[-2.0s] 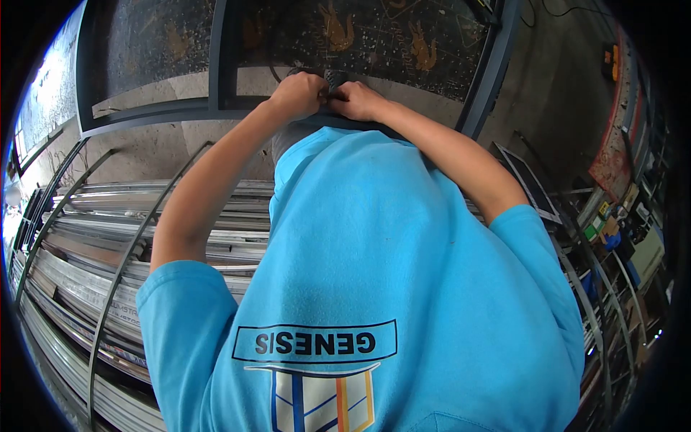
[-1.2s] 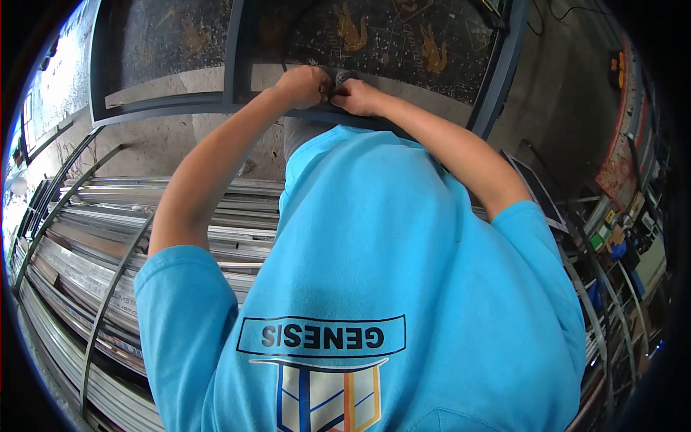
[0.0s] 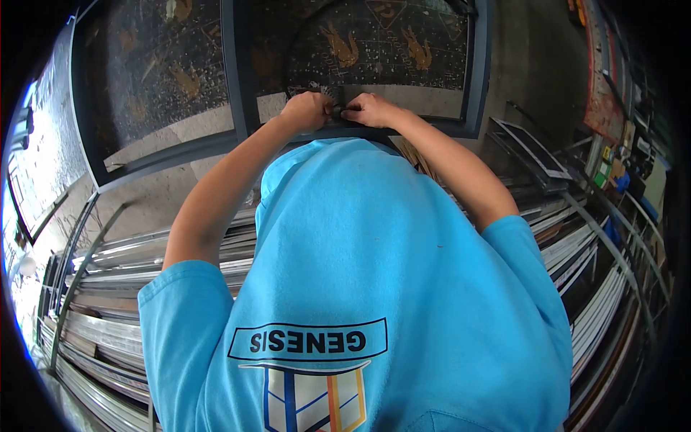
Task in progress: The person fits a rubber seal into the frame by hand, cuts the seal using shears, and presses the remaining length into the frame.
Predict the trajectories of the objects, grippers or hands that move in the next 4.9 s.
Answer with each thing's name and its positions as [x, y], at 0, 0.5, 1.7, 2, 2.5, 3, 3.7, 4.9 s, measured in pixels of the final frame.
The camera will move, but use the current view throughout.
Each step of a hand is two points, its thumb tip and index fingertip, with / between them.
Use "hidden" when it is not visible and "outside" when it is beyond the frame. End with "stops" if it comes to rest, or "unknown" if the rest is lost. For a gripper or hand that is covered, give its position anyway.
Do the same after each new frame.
left hand: [326, 117]/[327, 112] [329, 117]/[329, 111] [359, 110]/[361, 98] [345, 117]/[342, 111] [345, 115]/[344, 113] [343, 115]/[347, 110] [345, 115]/[346, 110] [323, 115]/[326, 113]
right hand: [344, 115]/[347, 113] [343, 117]/[354, 117] [356, 111]/[357, 100] [366, 112]/[366, 111] [365, 119]/[362, 116] [367, 119]/[363, 113] [367, 118]/[364, 113] [339, 118]/[338, 116]

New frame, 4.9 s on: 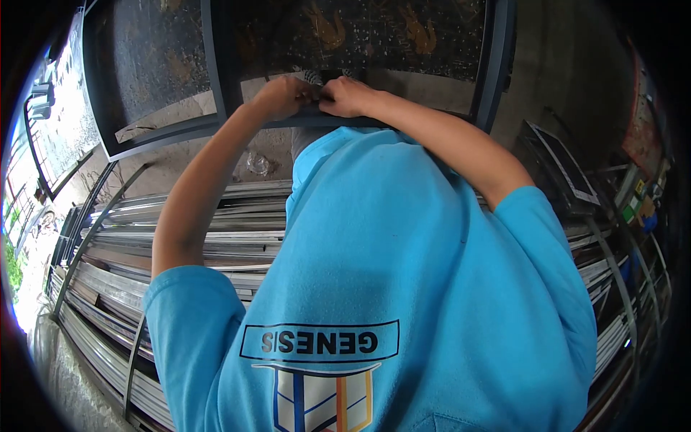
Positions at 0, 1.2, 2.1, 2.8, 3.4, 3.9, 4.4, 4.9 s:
black rubber seal strip: [267, 63] [270, 50] [246, 60] [255, 52] [254, 59] [255, 60] [253, 59] [254, 65]
left hand: [304, 101]/[309, 99] [289, 101]/[291, 100] [240, 100]/[244, 98] [289, 104]/[295, 97] [299, 105]/[304, 98] [302, 104]/[305, 98] [302, 103]/[303, 96] [309, 103]/[309, 96]
right hand: [322, 105]/[325, 101] [441, 114]/[437, 108] [311, 105]/[312, 101] [313, 107]/[314, 96] [309, 107]/[313, 98] [311, 104]/[316, 102] [324, 105]/[327, 103] [321, 105]/[321, 103]

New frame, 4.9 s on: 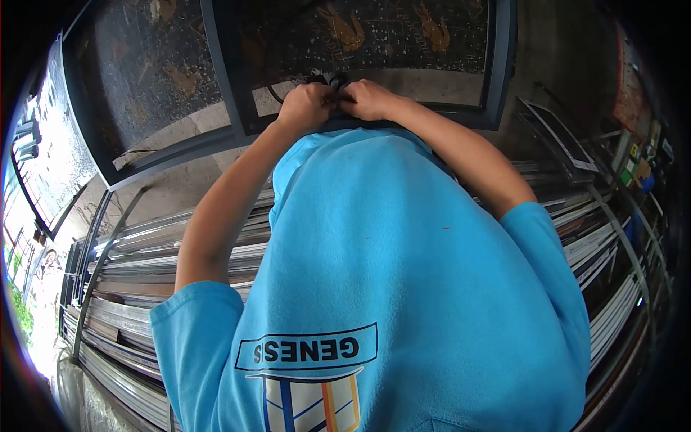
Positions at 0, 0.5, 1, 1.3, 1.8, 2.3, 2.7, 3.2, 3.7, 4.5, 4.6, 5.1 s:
black rubber seal strip: [268, 71] [266, 70] [265, 65] [266, 62] [269, 62] [273, 59] [274, 61] [278, 59] [289, 55] [306, 61] [303, 57] [265, 85]
left hand: [331, 106]/[330, 99] [329, 109]/[330, 102] [340, 105]/[340, 99] [330, 109]/[331, 101] [314, 110]/[316, 102] [301, 110]/[301, 104] [304, 112]/[302, 102] [299, 111]/[301, 105] [292, 110]/[293, 105] [278, 110]/[279, 107] [273, 109]/[274, 108] [232, 149]/[232, 147]
right hand: [344, 107]/[341, 105] [352, 109]/[348, 105] [368, 110]/[363, 101] [360, 112]/[354, 104] [359, 111]/[353, 103] [330, 113]/[330, 108] [321, 113]/[325, 107] [313, 113]/[314, 109] [307, 112]/[310, 108] [292, 113]/[297, 109] stops

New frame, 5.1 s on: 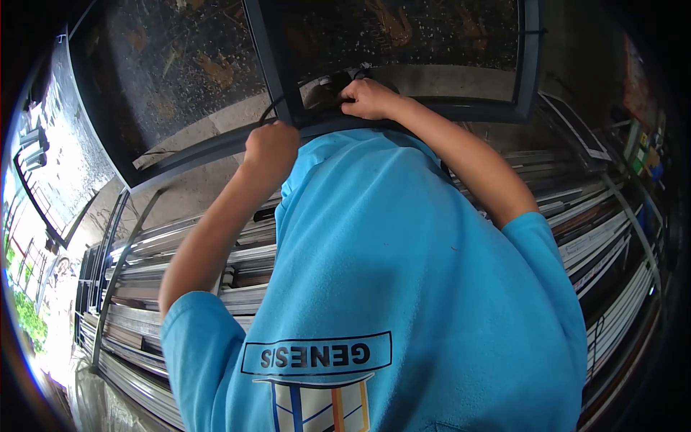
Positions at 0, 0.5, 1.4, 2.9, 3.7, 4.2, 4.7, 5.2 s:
black rubber seal strip: [313, 77] [290, 80] [294, 89] [314, 80] [352, 37] [311, 19] [267, 79] [288, 75]
left hand: [281, 143]/[280, 141] [281, 135]/[277, 130] [290, 132]/[284, 130] [287, 130]/[283, 121] [292, 112]/[290, 110] [291, 120]/[290, 114] [295, 124]/[292, 112] [285, 124]/[288, 113]
right hand: [346, 108]/[343, 103] [338, 110]/[341, 105] [315, 111]/[315, 109] [301, 114]/[314, 113] [318, 106]/[321, 97] unknown

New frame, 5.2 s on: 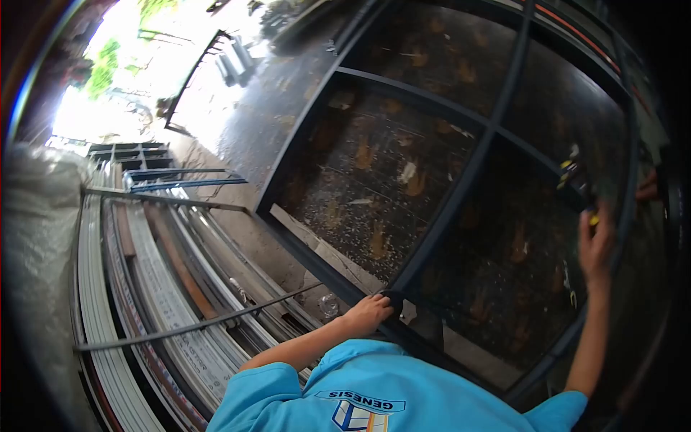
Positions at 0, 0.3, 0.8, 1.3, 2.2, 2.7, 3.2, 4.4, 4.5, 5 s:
black rubber seal strip: [408, 296] [407, 296] [424, 298] [421, 301] [422, 304] [424, 300] [428, 296] [443, 283] [462, 289] [483, 305]
yellow-handled shears: [578, 189] [519, 254] [497, 304] [421, 352] [413, 347] [415, 354] [408, 355] [458, 361] [487, 352] [535, 277]
left hand: [382, 318]/[388, 313] [376, 317]/[386, 311] [384, 315]/[387, 312] [382, 317]/[386, 313] [385, 318]/[386, 313] [383, 315]/[385, 312] [388, 313]/[389, 310] [403, 311]/[402, 308] [399, 313]/[398, 308] [393, 314]/[389, 312]
right hand: [586, 214]/[594, 199] [515, 276]/[528, 260] [486, 321]/[484, 307] [427, 365]/[420, 368] [415, 357]/[420, 357] [418, 368]/[418, 374] [414, 367]/[404, 376] [446, 393]/[454, 389] [473, 383]/[485, 377] [531, 313]/[552, 300]

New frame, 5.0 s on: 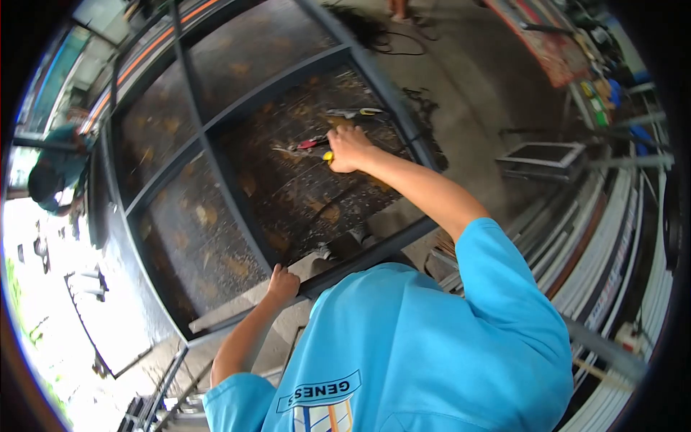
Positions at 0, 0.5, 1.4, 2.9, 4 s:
black rubber seal strip: [329, 203] [317, 206] [351, 227] [256, 250] [351, 245]
left hand: [293, 285]/[291, 286] [316, 257]/[311, 253] [244, 181]/[253, 173] [255, 272]/[254, 270] [287, 242]/[292, 235]
right hand: [335, 161]/[337, 136] [323, 177]/[315, 145] [472, 183]/[472, 180] [259, 240]/[263, 236] [325, 177]/[307, 137]

